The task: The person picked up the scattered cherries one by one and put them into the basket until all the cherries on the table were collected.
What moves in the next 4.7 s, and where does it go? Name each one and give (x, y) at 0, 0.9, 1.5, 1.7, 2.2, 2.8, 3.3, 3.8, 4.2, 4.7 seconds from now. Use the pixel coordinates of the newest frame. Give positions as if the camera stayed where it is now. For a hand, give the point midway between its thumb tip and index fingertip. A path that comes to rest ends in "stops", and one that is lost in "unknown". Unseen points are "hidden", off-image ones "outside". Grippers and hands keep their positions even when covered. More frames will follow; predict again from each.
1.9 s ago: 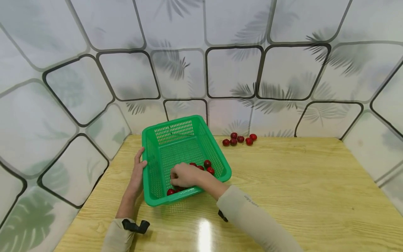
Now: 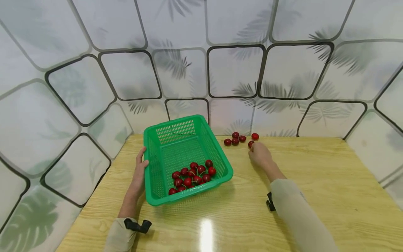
red cherry: (251, 144) (245, 144) (246, 143) (246, 142) (232, 143) (211, 143) (201, 160) hidden hidden hidden
right hand: (252, 154) (244, 138) (242, 143) (244, 146) (246, 141) (206, 137) (196, 157) (199, 162) (199, 164) (194, 159)

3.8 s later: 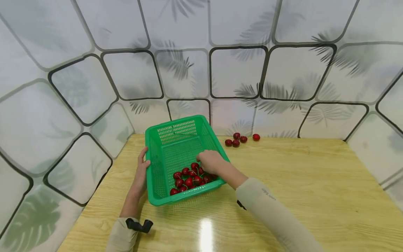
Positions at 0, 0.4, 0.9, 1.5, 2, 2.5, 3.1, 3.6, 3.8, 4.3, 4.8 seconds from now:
red cherry: (236, 143) (236, 143) (236, 143) (236, 143) (236, 143) (236, 143) (235, 144) (236, 144) (238, 142) (221, 132) (197, 154)
right hand: (200, 163) (200, 165) (196, 159) (226, 132) (238, 139) (241, 149) (233, 143) (239, 144) (240, 142) (226, 136) (202, 155)

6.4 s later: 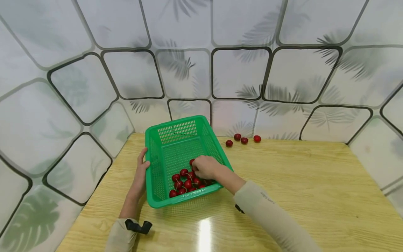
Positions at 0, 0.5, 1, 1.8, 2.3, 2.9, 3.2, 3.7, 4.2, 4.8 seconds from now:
right hand: (197, 172) (196, 170) (218, 132) (234, 149) (237, 144) (208, 143) (204, 165) (205, 170) (202, 150) (248, 139)

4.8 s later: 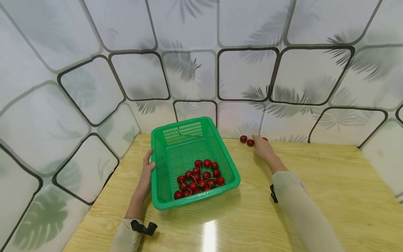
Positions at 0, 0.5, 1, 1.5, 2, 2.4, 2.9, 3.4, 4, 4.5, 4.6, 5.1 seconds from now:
red cherry: (265, 139) (268, 141) (267, 140) (267, 140) (254, 132) (214, 142) (203, 168) stops
right hand: (254, 141) (258, 146) (264, 146) (264, 150) (254, 137) (219, 147) (209, 174) (214, 153) (254, 139) (257, 144) (259, 145) (261, 153)

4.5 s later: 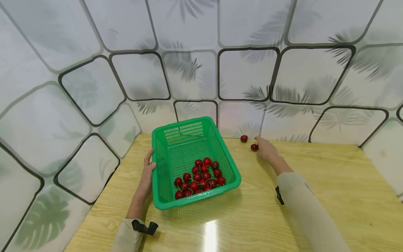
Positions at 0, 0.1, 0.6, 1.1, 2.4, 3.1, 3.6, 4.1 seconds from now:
red cherry: (254, 147) (254, 148) (252, 147) (255, 146) (216, 157) hidden hidden hidden
right hand: (258, 144) (260, 145) (262, 152) (258, 147) (219, 155) (208, 174) stops

